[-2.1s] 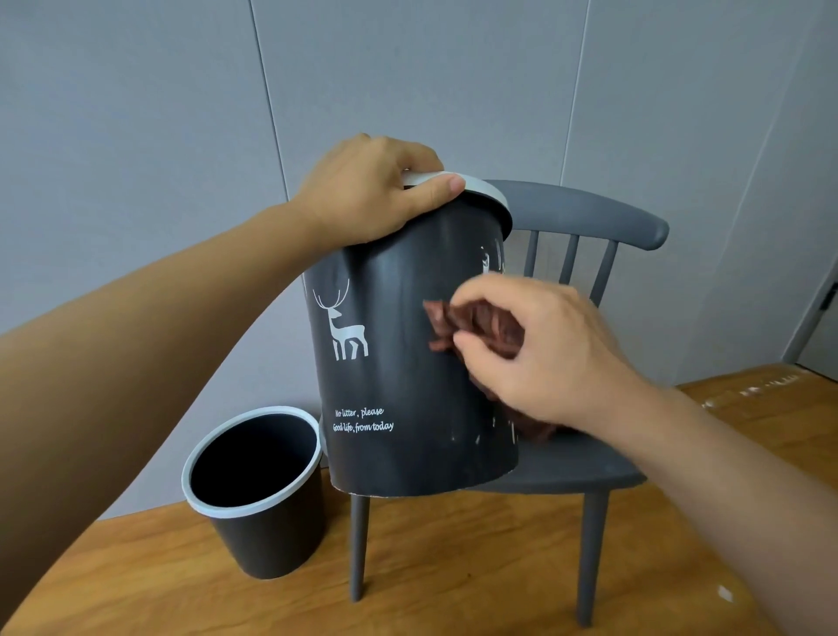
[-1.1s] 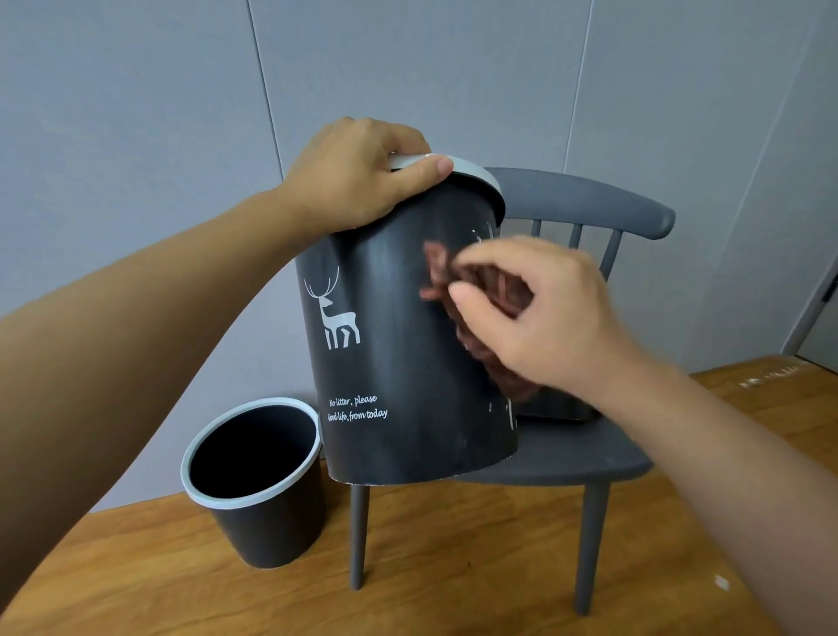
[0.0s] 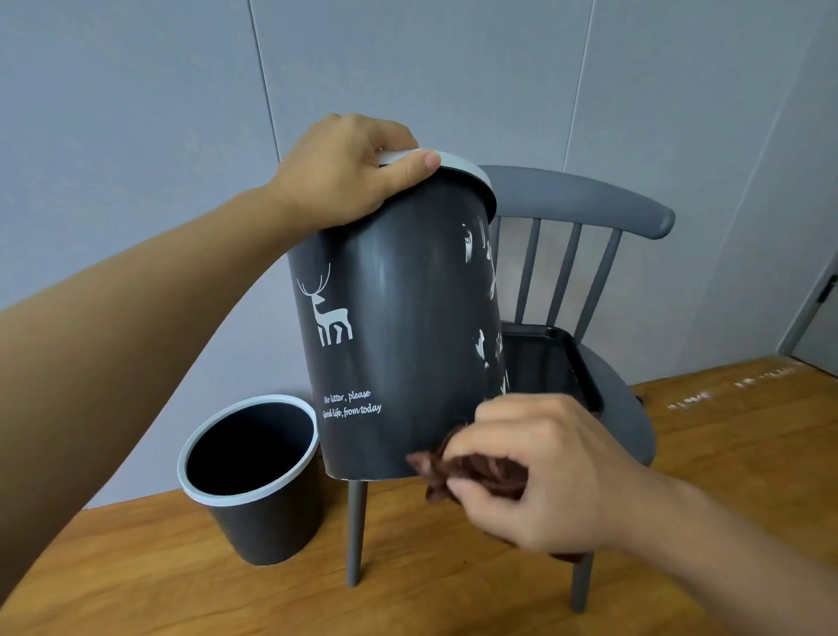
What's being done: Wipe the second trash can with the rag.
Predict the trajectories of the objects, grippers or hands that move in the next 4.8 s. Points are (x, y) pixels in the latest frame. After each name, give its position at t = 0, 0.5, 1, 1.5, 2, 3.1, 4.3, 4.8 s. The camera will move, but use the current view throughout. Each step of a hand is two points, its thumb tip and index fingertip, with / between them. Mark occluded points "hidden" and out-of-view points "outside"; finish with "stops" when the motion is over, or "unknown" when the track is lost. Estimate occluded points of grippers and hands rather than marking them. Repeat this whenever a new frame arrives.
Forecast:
black trash can with deer print: (399, 324) (399, 330) (397, 330) (398, 332) (393, 321) (400, 321) (426, 335) (426, 345)
brown rag: (482, 477) (467, 295) (491, 308) (440, 268) (446, 337) (471, 320) (547, 310) (436, 275)
left hand: (438, 150)/(411, 172) (427, 149)/(404, 170) (427, 147)/(404, 169) (426, 148)/(403, 170) (426, 146)/(395, 170) (424, 146)/(402, 165) (464, 139)/(392, 164) (452, 138)/(389, 179)
right hand: (455, 474)/(449, 469) (454, 318)/(454, 236) (445, 314)/(474, 264) (416, 273)/(428, 181) (427, 349)/(405, 254) (450, 312)/(469, 263) (535, 309)/(538, 270) (438, 287)/(420, 239)

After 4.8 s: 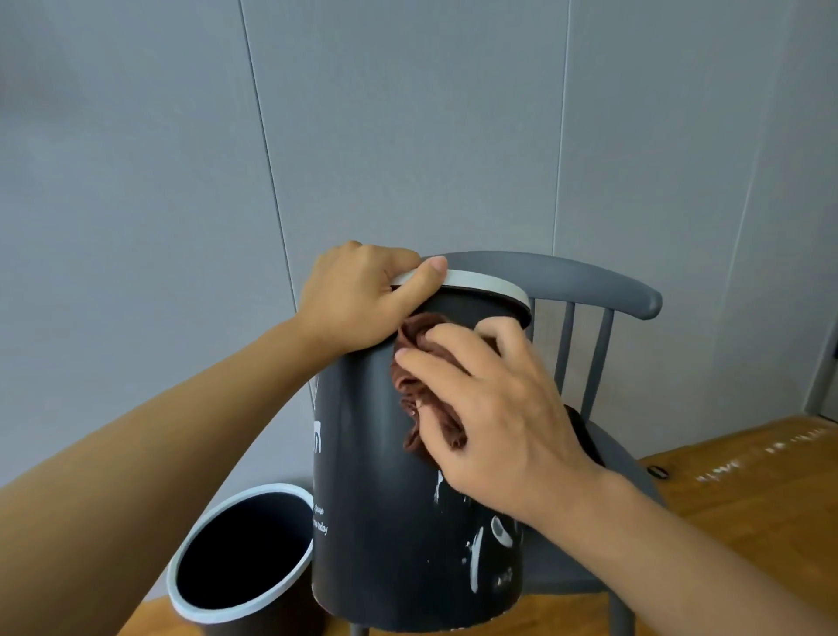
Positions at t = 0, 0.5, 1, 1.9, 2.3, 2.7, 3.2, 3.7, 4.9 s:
black trash can with deer print: (419, 454) (418, 452) (422, 457) (412, 442) (413, 437) (411, 428) (405, 422) (403, 414) (387, 412)
brown rag: (426, 384) (474, 375) (468, 376) (459, 418) (429, 403) (480, 446) (480, 509) (480, 535) (517, 501)
left hand: (435, 257)/(379, 291) (434, 257)/(377, 292) (445, 260)/(383, 294) (428, 255)/(367, 286) (432, 255)/(367, 285) (430, 253)/(368, 282) (411, 251)/(353, 278) (409, 251)/(350, 279) (384, 253)/(328, 282)
right hand: (428, 397)/(409, 349) (473, 364)/(458, 329) (457, 372)/(443, 332) (445, 418)/(434, 384) (415, 411)/(409, 364) (463, 443)/(463, 414) (463, 502)/(453, 476) (459, 516)/(449, 499) (501, 475)/(489, 449)

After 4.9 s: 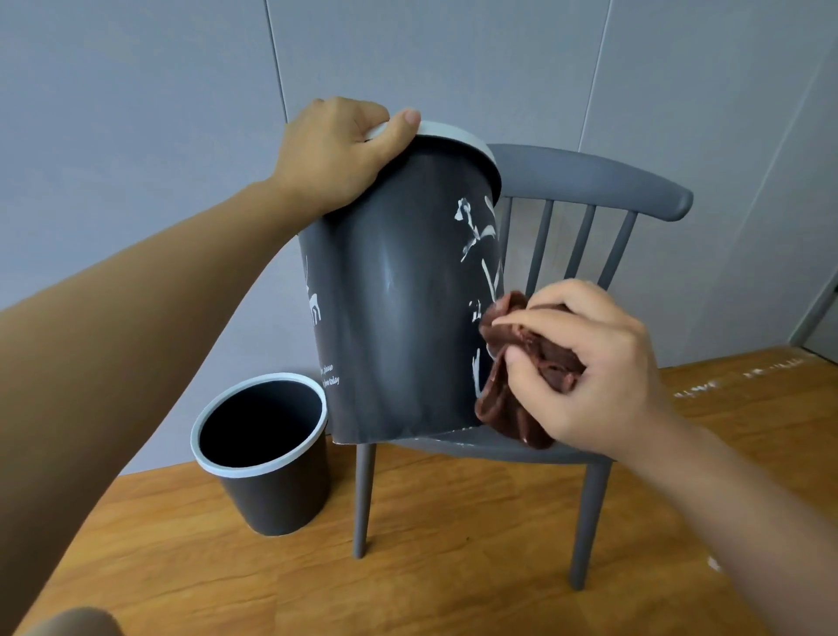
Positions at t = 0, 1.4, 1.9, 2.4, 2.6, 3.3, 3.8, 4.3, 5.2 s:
black trash can with deer print: (403, 288) (441, 319) (432, 316) stops
brown rag: (529, 366) (522, 242) (489, 250) (476, 252) (484, 240) (472, 302) (493, 237) (486, 247) (485, 226)
left hand: (409, 110)/(347, 141) (480, 117)/(403, 149) (460, 116)/(389, 148) (468, 114)/(396, 155) (476, 114)/(404, 154) (470, 117)/(399, 154) (465, 113)/(396, 154) (450, 111)/(383, 149) (452, 114)/(382, 149)
right hand: (516, 342)/(506, 321) (516, 225)/(542, 174) (476, 240)/(485, 197) (465, 264)/(451, 220) (485, 242)/(462, 205) (472, 299)/(452, 270) (498, 225)/(474, 188) (481, 297)/(474, 202) (459, 247)/(505, 196)

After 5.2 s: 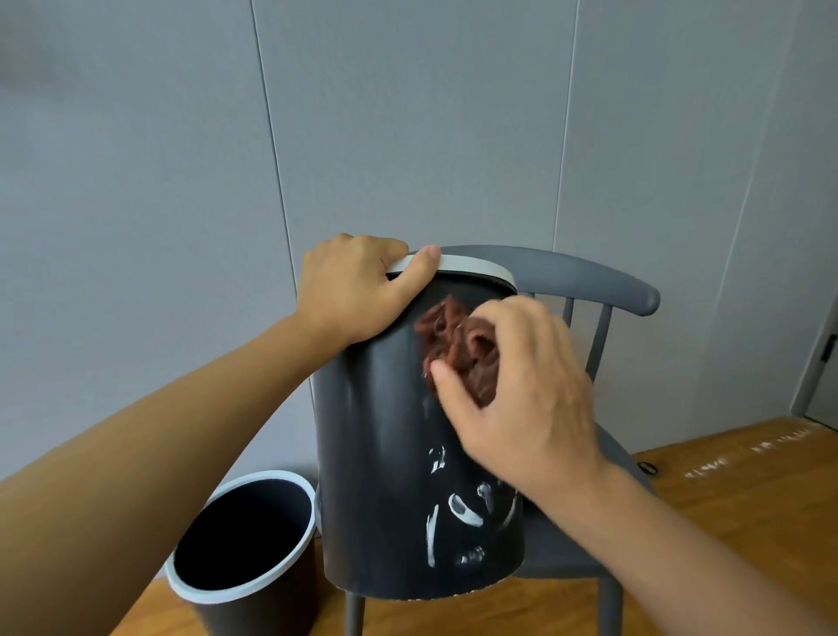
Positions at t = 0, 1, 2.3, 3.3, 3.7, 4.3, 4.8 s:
black trash can with deer print: (419, 431) (421, 435) (423, 424) (423, 412) (419, 408) (414, 409) (409, 408)
brown rag: (463, 348) (475, 326) (467, 406) (461, 390) (468, 446) (460, 449) (465, 421)
left hand: (429, 247)/(367, 278) (435, 248)/(375, 281) (460, 260)/(382, 273) (459, 255)/(383, 272) (450, 253)/(378, 271) (447, 255)/(375, 273) (437, 251)/(367, 272)
right hand: (440, 369)/(480, 320) (458, 325)/(451, 300) (452, 413)/(439, 380) (439, 398)/(447, 367) (449, 445)/(450, 427) (445, 432)/(456, 420) (443, 414)/(460, 393)

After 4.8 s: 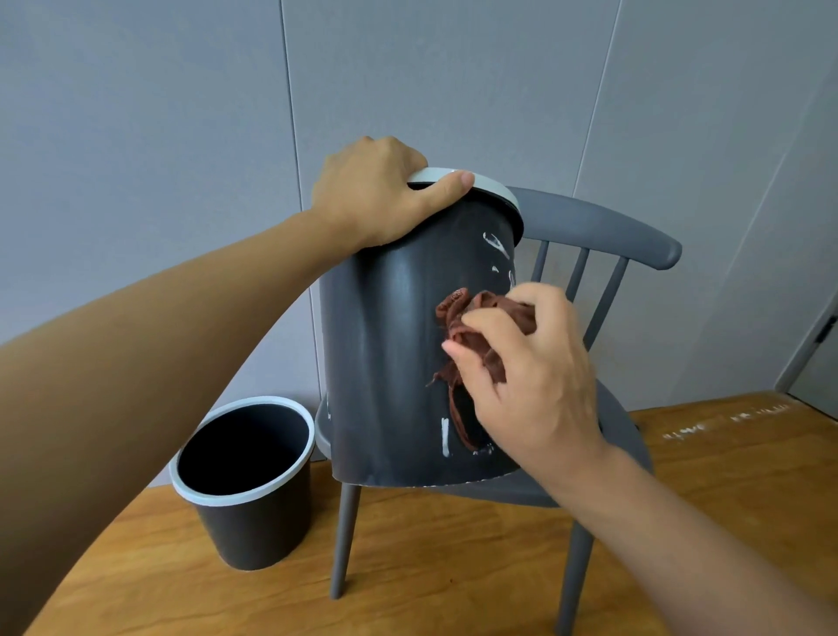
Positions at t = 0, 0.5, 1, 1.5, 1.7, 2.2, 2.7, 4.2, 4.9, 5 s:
black trash can with deer print: (419, 333) (426, 337) (425, 336) (427, 331) (424, 331) (417, 328) (424, 331) (405, 345) (436, 361) (432, 357)
brown rag: (478, 346) (471, 427) (483, 414) (484, 390) (468, 526) (494, 457) (517, 423) (461, 423) (544, 268) (502, 268)
left hand: (464, 171)/(387, 187) (475, 174)/(397, 191) (477, 174)/(398, 190) (478, 175)/(399, 189) (469, 173)/(392, 188) (458, 171)/(381, 189) (470, 174)/(388, 186) (446, 145)/(396, 179) (479, 160)/(408, 198) (470, 159)/(400, 197)
right hand: (457, 337)/(475, 319) (463, 434)/(454, 410) (473, 417)/(457, 391) (473, 392)/(456, 358) (463, 538)/(444, 514) (489, 454)/(470, 420) (509, 411)/(493, 383) (453, 428)/(446, 381) (536, 242)/(542, 219) (516, 244)/(495, 227)

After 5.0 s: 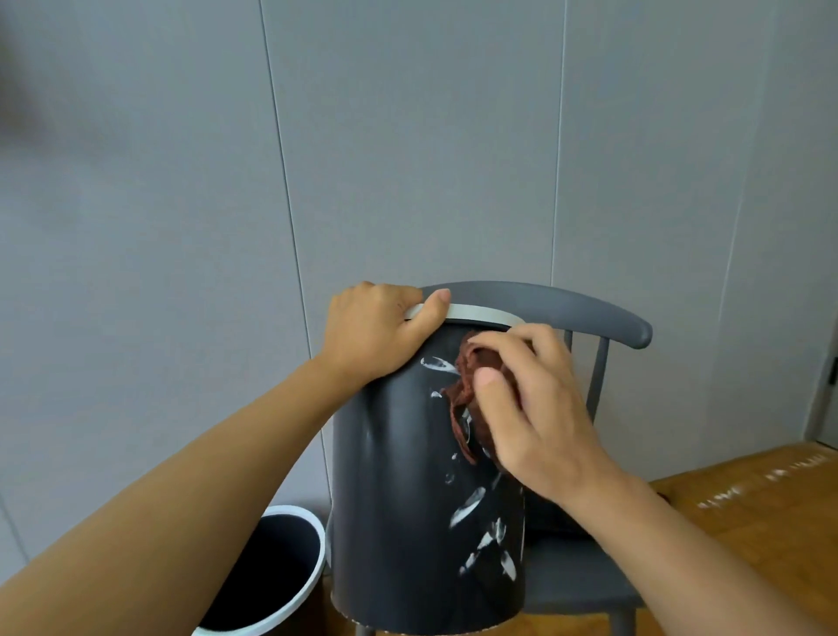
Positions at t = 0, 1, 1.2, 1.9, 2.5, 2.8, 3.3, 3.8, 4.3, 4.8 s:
black trash can with deer print: (428, 471) (419, 465) (420, 464) (417, 469) (416, 470) (416, 471) (418, 470) (413, 472) (409, 460) (409, 456)
brown rag: (479, 386) (469, 383) (467, 374) (443, 417) (456, 394) (467, 369) (438, 399) (445, 441) (441, 455) (469, 524)
left hand: (441, 293)/(388, 326) (433, 292)/(384, 325) (433, 292)/(383, 326) (430, 293)/(379, 329) (427, 295)/(378, 330) (430, 293)/(381, 331) (429, 289)/(383, 328) (422, 288)/(373, 330) (421, 296)/(360, 329) (420, 293)/(358, 321)
right hand: (487, 367)/(470, 348) (451, 369)/(454, 344) (448, 365)/(469, 338) (430, 419)/(416, 412) (435, 393)/(432, 372) (444, 364)/(438, 345) (419, 401)/(410, 389) (425, 453)/(414, 446) (420, 469)/(411, 453) (443, 544)/(433, 521)

